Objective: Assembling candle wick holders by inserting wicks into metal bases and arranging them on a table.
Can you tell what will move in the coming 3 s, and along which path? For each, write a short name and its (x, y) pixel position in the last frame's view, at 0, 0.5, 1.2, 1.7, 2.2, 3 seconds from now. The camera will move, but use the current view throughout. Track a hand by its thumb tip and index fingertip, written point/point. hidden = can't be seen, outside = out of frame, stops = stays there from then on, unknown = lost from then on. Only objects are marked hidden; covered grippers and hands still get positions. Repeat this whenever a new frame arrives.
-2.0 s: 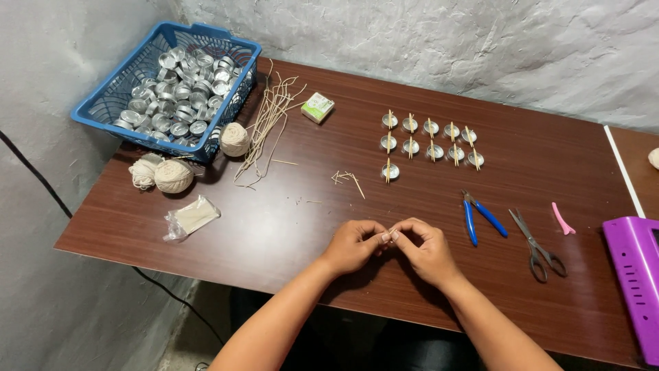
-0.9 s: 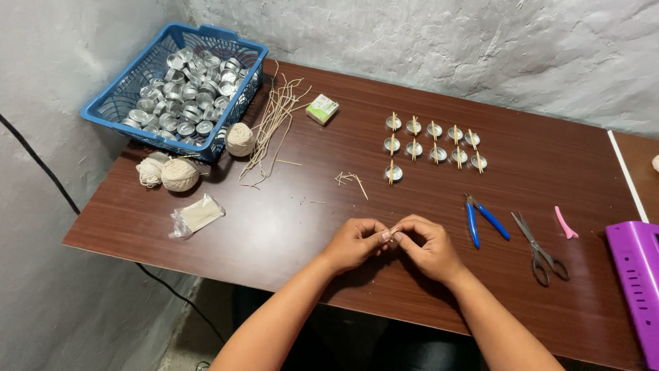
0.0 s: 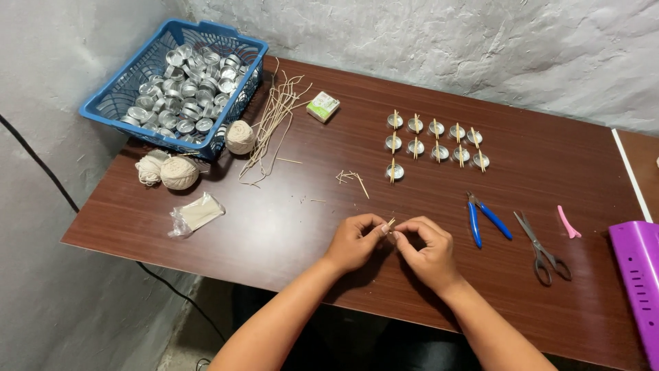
wooden stick holder with wick: (389, 226) (394, 237) (391, 235) (394, 237) stops
left hand: (388, 226)/(392, 230) (390, 234)/(394, 237) (392, 233)/(395, 236) (391, 236)/(394, 236) (389, 231)/(391, 225) (396, 241)/(395, 239)
right hand: (396, 232)/(395, 229) (398, 234)/(398, 233) (395, 235)/(394, 233) (394, 236)/(397, 235) (403, 235)/(402, 236) (408, 238)/(407, 240)

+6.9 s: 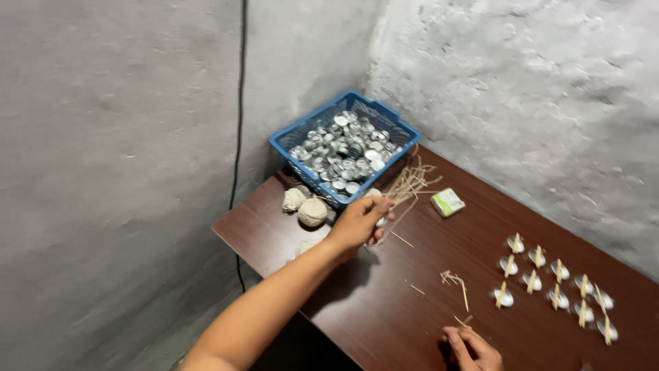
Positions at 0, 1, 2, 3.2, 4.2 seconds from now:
wooden stick holder with wick: (463, 324) (458, 347) (461, 350) (450, 340) (445, 334)
small metal tealight cup: (380, 221) (442, 339) (446, 345) (442, 343) (441, 339)
left hand: (387, 201)/(394, 206) (443, 363)/(440, 324) (436, 353)/(437, 332) (437, 354)/(443, 331) (437, 350)/(437, 333)
right hand: (450, 330)/(444, 331) (453, 364)/outside (439, 365)/outside (457, 341)/(450, 337) (457, 339)/(447, 329)

